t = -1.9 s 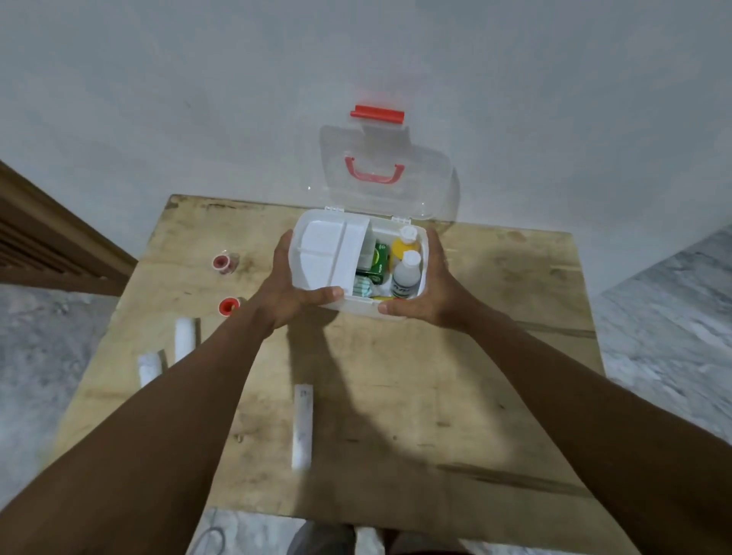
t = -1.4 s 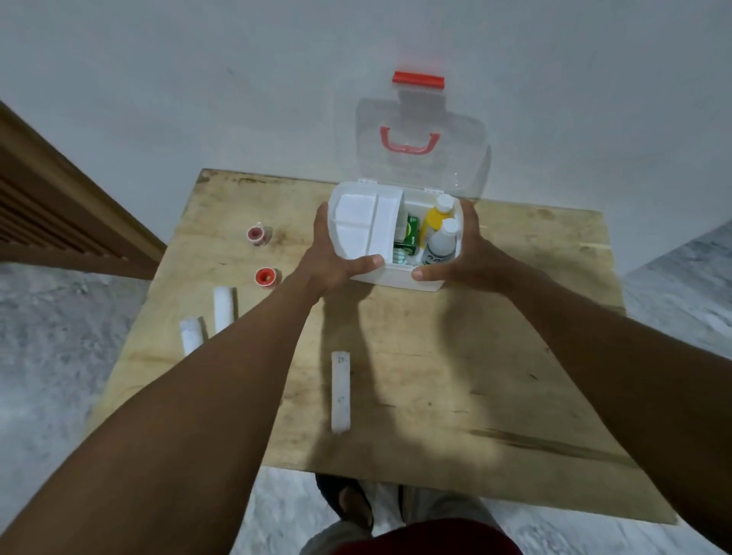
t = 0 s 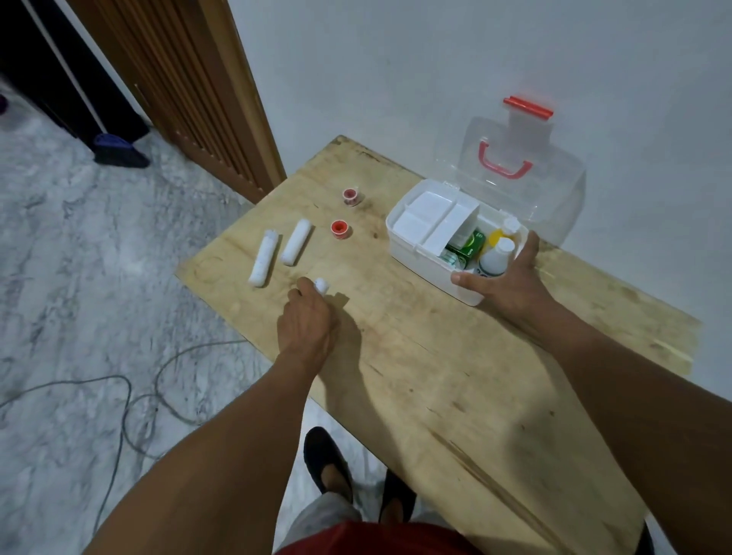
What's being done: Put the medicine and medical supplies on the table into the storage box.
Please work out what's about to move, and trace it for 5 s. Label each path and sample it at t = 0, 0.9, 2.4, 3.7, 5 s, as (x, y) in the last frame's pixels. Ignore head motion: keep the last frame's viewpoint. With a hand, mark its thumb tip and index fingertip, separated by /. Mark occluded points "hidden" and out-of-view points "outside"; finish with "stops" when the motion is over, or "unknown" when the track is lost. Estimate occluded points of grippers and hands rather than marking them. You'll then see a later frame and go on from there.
clear plastic storage box with red handle: (455, 241) (453, 238) (449, 220) (450, 229) (451, 232)
long wrapped white bandage roll: (318, 291) hidden (472, 250) (471, 252) (453, 262)
wrapped white gauze roll: (264, 257) (261, 239) (480, 240) (484, 227) (464, 246)
left hand: (319, 298)/(311, 294) (271, 253)/(249, 244) (480, 244)/(478, 238) (488, 234)/(502, 196) (441, 223)/(450, 222)
right hand: (451, 277)/(523, 221) (458, 280)/(519, 225) (449, 267)/(485, 216) (453, 279)/(515, 220) (452, 276)/(523, 222)

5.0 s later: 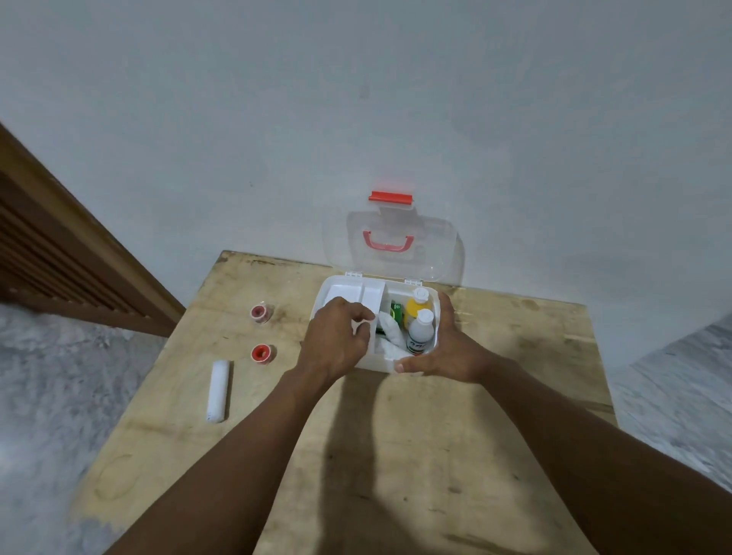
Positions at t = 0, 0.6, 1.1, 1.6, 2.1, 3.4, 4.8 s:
smooth white bandage roll: (217, 390) (216, 391) (216, 391) (305, 305) (366, 314) (366, 321) (366, 321)
pale red and white tape roll: (260, 312) (260, 312) (260, 312) (260, 312) (260, 312) (260, 312) (326, 281)
bright red and white tape roll: (262, 354) (262, 354) (262, 354) (262, 354) (262, 354) (262, 354) (317, 297)
left hand: (363, 321)/(371, 315) (228, 394)/(222, 371) (224, 400)/(222, 359) (313, 318)/(311, 279) (375, 325)/(366, 286) (261, 355)/(227, 324) (328, 287)/(324, 267)
right hand: (396, 369)/(430, 287) (395, 366)/(426, 289) (385, 380)/(427, 288) (389, 372)/(428, 289) (396, 372)/(428, 288) (379, 375)/(412, 283) (393, 367)/(435, 286)

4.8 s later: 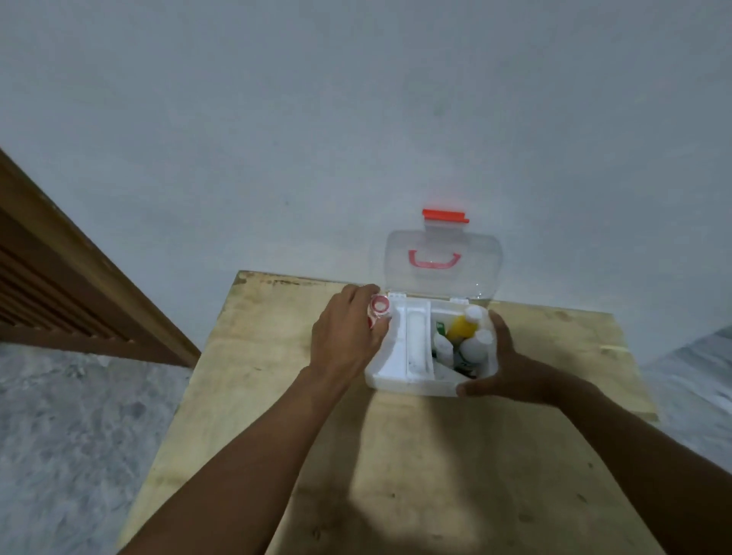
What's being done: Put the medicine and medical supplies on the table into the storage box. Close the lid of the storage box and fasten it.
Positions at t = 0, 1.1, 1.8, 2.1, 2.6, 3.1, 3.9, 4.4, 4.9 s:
pale red and white tape roll: (380, 306) (393, 316) stops
bright red and white tape roll: (371, 323) (384, 350) (377, 358) stops
left hand: (385, 312)/(376, 291) (427, 363)/(377, 297) (433, 381)/(394, 317) (431, 381)/(389, 319) (427, 384)/(383, 319) (426, 385)/(377, 328) (424, 383)/(374, 330) (429, 385)/(380, 334) (425, 394)/(387, 330)
right hand: (455, 393)/(485, 304) (459, 391)/(479, 306) (461, 393)/(476, 307) (455, 393)/(475, 308) (493, 248)/(509, 218) (461, 257)/(472, 225) (468, 349)/(473, 339) (459, 388)/(456, 374) (472, 402)/(455, 383)

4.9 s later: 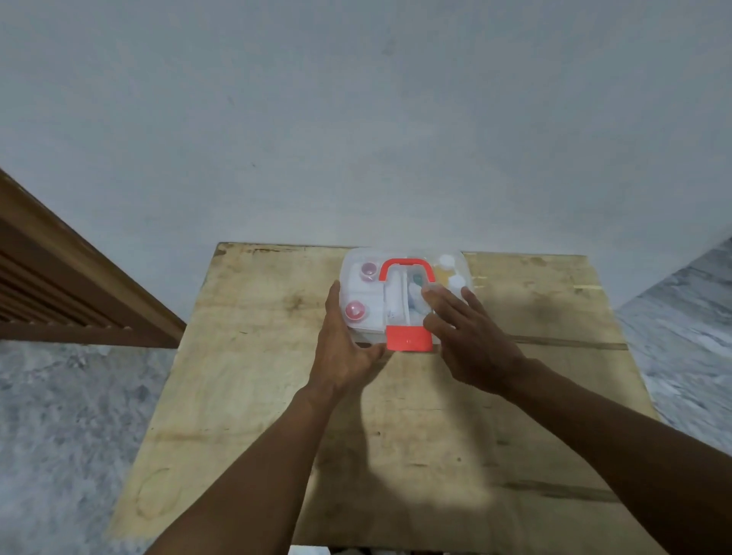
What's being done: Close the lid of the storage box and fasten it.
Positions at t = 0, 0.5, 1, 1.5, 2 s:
right hand: (447, 343)/(428, 325) (419, 341)/(422, 304) (422, 337)/(464, 287) (421, 331)/(464, 291) (418, 332)/(460, 289)

